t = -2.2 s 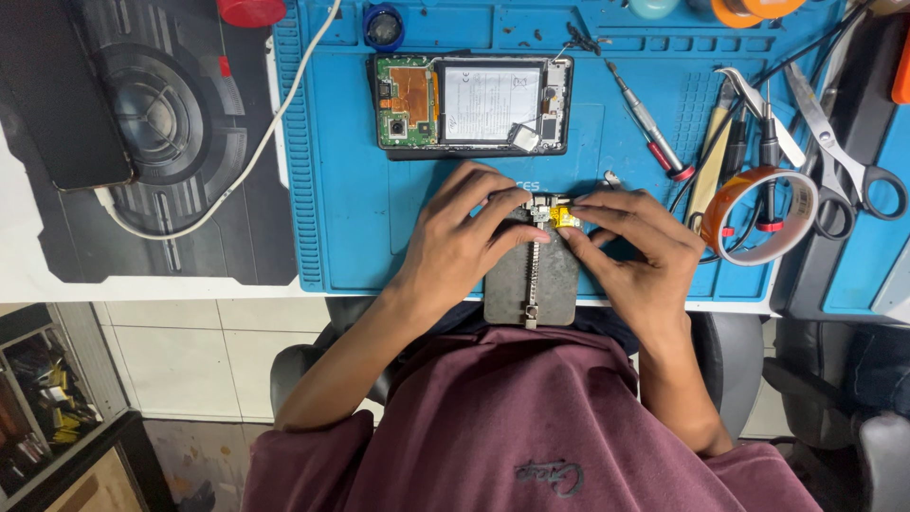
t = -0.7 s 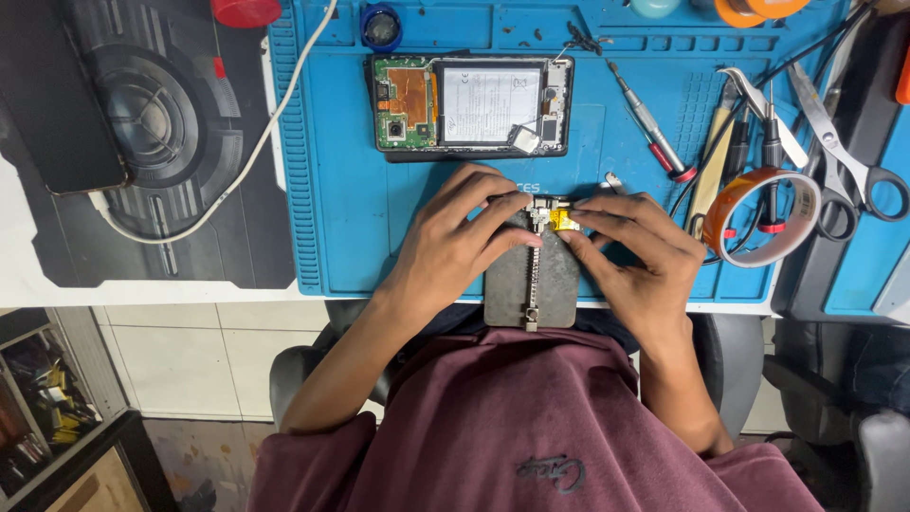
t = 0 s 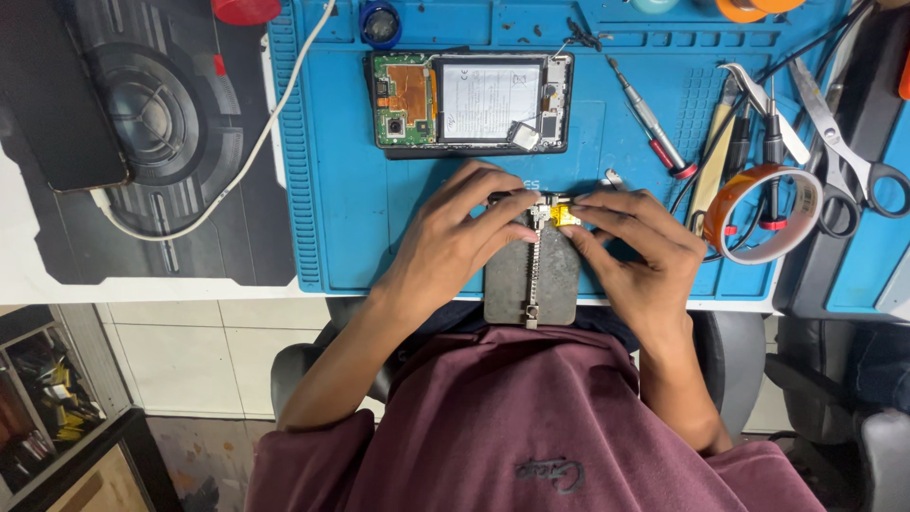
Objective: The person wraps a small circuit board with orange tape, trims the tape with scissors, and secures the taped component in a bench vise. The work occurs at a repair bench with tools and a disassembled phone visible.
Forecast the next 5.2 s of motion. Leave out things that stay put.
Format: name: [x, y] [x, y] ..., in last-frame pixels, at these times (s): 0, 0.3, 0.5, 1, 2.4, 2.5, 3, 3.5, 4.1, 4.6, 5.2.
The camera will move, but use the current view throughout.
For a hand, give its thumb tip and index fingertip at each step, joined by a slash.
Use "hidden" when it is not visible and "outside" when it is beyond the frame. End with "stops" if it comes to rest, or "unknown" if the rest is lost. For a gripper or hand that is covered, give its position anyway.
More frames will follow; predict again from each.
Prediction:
left hand: [534, 240]/[533, 197] [551, 241]/[533, 200] [544, 229]/[532, 185] [544, 232]/[535, 200] [533, 341]/[532, 184] [535, 339]/[533, 188] [539, 295]/[531, 191] [538, 285]/[528, 190] stops

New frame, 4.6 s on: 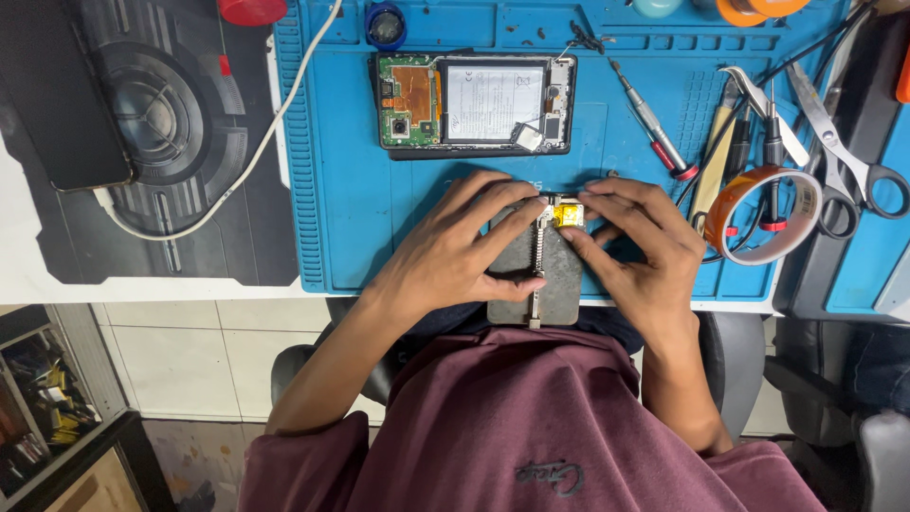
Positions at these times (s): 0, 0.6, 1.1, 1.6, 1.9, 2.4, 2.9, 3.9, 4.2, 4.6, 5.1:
left hand: [540, 284]/[538, 203] [540, 289]/[540, 193] [544, 271]/[546, 190] [547, 191]/[551, 186] [537, 195]/[535, 189] [524, 193]/[528, 189] [531, 194]/[529, 192] [529, 191]/[530, 195] [523, 190]/[530, 193] [531, 194]/[535, 196] [549, 201]/[543, 194]
right hand: [568, 228]/[584, 197] [566, 229]/[576, 192] [566, 227]/[574, 197] [565, 228]/[567, 199] [560, 234]/[567, 202] [558, 236]/[567, 203] [562, 235]/[571, 206] [557, 233]/[564, 205] [558, 234]/[565, 202] [560, 232]/[566, 200] [562, 227]/[568, 195]

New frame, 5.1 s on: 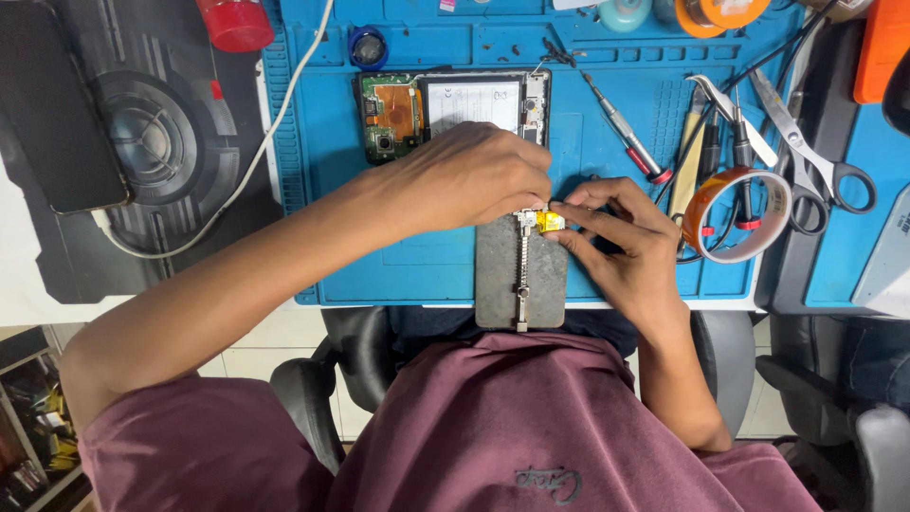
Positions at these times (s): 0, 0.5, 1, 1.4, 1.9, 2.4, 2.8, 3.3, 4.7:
left hand: [536, 209]/[530, 202] [513, 224]/[523, 203] [514, 225]/[515, 209] [519, 245]/[518, 207] [522, 244]/[516, 208] [521, 242]/[514, 207] [522, 240]/[520, 198] [526, 240]/[527, 205] [512, 291]/[526, 194]
right hand: [550, 233]/[554, 202] [553, 233]/[557, 202] [553, 236]/[559, 204] [554, 236]/[561, 203] [554, 235]/[561, 204] [553, 233]/[560, 200] [553, 232]/[560, 201] [547, 253]/[563, 210] [530, 285]/[530, 265]

